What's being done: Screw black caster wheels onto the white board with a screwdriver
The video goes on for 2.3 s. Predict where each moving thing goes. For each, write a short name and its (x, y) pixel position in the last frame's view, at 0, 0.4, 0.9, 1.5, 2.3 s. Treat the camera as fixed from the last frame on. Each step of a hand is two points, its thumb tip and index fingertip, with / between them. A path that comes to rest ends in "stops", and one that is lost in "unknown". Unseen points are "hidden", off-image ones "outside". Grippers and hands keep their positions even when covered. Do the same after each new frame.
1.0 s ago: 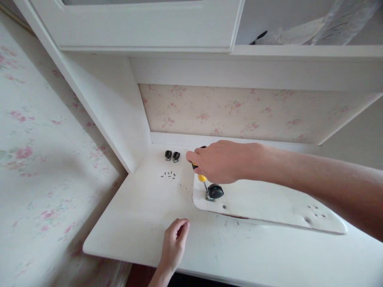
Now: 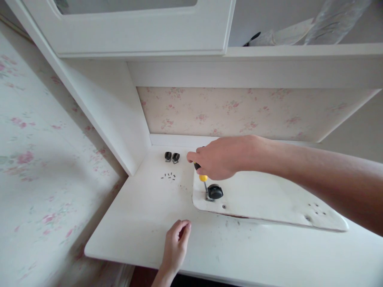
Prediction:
left hand: (191, 224)/(194, 228) (190, 215)/(193, 207) (188, 211)/(194, 201) stops
right hand: (198, 170)/(195, 164) (203, 171)/(195, 162) (196, 173)/(204, 165) (197, 169)/(209, 162) (200, 168)/(209, 161)

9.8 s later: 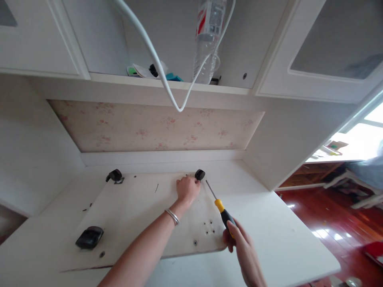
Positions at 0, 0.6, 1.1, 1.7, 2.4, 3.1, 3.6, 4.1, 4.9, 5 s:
yellow and black screwdriver: (221, 208) (216, 202) (213, 199) stops
left hand: (197, 181)/(196, 184) (192, 181)/(194, 181) (194, 181)/(195, 182) (195, 180)/(196, 184) (190, 182)/(196, 182) stops
right hand: (228, 220)/(222, 218) (224, 212)/(220, 211) (220, 207)/(216, 209) (220, 205)/(216, 211) (220, 207)/(219, 217) (219, 207)/(219, 218) (219, 209)/(219, 220) (218, 208)/(216, 217) stops

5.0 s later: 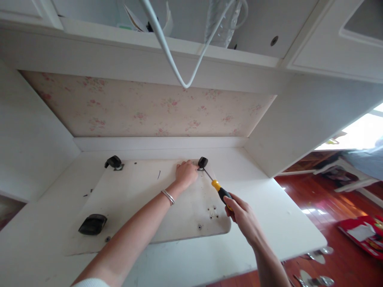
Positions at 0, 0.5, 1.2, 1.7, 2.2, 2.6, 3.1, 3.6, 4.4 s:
right hand: (225, 197)/(223, 205) (224, 196)/(223, 207) (224, 196)/(221, 205) (225, 196)/(223, 205) (226, 198)/(224, 205) (228, 202)/(224, 206) (227, 202)/(223, 208) (225, 200)/(222, 207) (229, 206)/(226, 211)

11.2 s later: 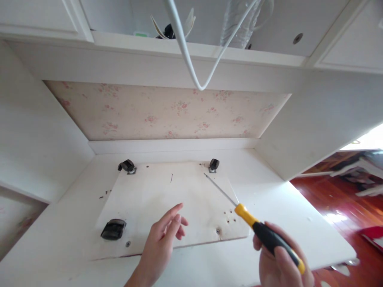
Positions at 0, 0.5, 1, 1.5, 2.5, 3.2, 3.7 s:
yellow and black screwdriver: hidden (235, 169) (230, 168) (221, 157) (212, 152) stops
left hand: (178, 215)/(183, 205) (178, 216)/(182, 214) (178, 219)/(182, 222) (178, 219)/(183, 219) (181, 221)/(183, 224) stops

